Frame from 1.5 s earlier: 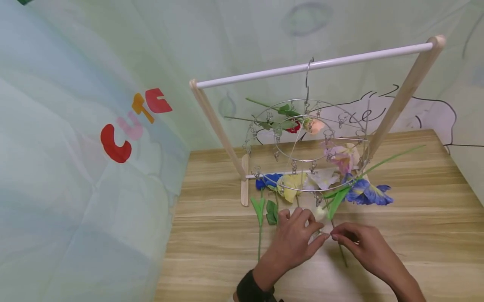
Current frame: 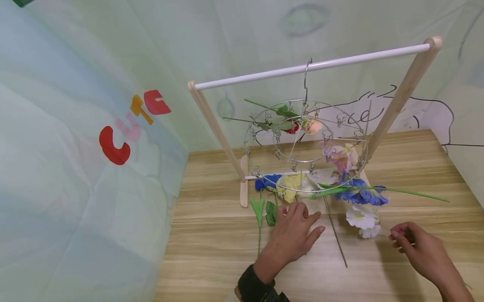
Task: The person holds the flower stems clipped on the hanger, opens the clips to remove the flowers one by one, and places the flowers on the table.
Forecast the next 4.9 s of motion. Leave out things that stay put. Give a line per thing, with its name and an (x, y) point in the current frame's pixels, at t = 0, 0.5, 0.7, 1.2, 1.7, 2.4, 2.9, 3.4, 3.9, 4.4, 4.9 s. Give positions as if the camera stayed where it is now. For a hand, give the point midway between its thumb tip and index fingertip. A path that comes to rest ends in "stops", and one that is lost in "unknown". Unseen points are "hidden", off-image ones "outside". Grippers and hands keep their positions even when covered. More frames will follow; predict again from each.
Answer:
white iris flower: (365, 221) (354, 197) (356, 189) (364, 175) hidden hidden hidden (357, 185) stops
right hand: (380, 229) (366, 208) (360, 203) (359, 198) (348, 197) (344, 200) (344, 200) (347, 203) (360, 195) (356, 175) (347, 173)

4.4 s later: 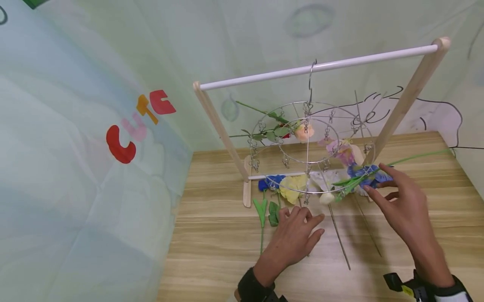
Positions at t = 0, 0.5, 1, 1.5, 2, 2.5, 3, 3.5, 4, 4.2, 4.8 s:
white tulip with green stem: (361, 178) (361, 178) (361, 178) (361, 178) (361, 178) (361, 178) (311, 203) (314, 203) (313, 205) (313, 209) (312, 219)
left hand: (313, 222) (311, 222) (311, 223) (316, 225) (318, 222) (311, 207) (308, 204) (305, 205) (302, 210) (299, 212) (296, 219)
right hand: (361, 177) (352, 174) (342, 180) (331, 193) (323, 198) (316, 201) (315, 204) (314, 204) (312, 206) (312, 207) (312, 202)

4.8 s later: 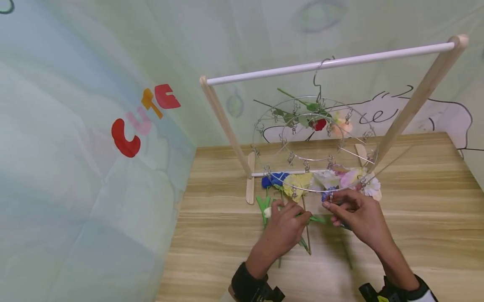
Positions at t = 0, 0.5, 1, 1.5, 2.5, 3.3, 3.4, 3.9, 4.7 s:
white tulip with green stem: (320, 219) (304, 225) (295, 231) (300, 233) (314, 234) (319, 230) (322, 231) (335, 233) (371, 234)
left hand: (299, 217) (289, 218) (277, 220) (280, 221) (298, 229) stops
right hand: (317, 200) (319, 200) (325, 201) (316, 231) (301, 235) (310, 234) (312, 234) (326, 236) (361, 237)

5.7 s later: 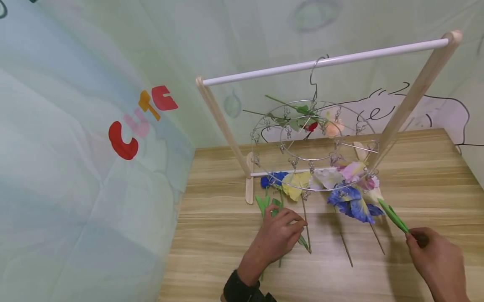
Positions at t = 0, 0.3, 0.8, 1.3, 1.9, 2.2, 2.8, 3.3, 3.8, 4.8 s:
white tulip with green stem: (403, 226) (410, 221) (406, 206) (402, 201) (400, 200) (396, 199) (394, 201) stops
right hand: (398, 232) (404, 226) (400, 212) (397, 206) (393, 205) (391, 204) (389, 206) stops

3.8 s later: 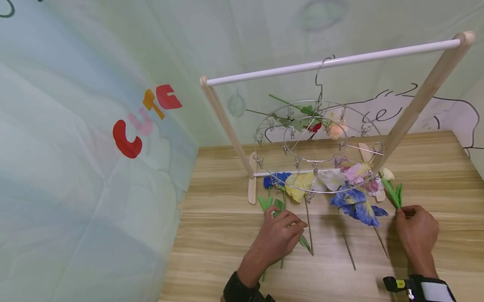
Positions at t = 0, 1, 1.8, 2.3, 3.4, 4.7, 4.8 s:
right hand: (391, 209) (390, 209) (393, 205) (392, 192) (362, 180) (334, 194) (332, 196)

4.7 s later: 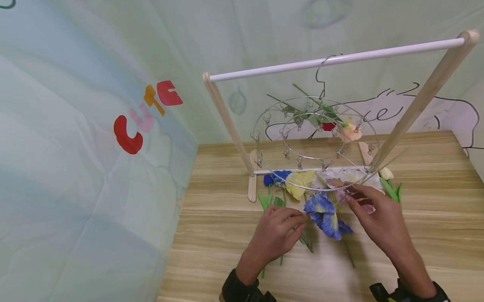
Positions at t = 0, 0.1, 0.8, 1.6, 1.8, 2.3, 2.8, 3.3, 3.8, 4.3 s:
blue iris flower: (326, 216) (326, 216) (326, 216) (326, 216) (326, 216) (311, 225) (316, 229) (319, 228) (313, 195) (307, 189)
left hand: (295, 221) (295, 219) (289, 210) (298, 205) (303, 205) (311, 203) (312, 205) (311, 204) stops
right hand: (335, 192) (332, 194) (323, 198) (316, 200) stops

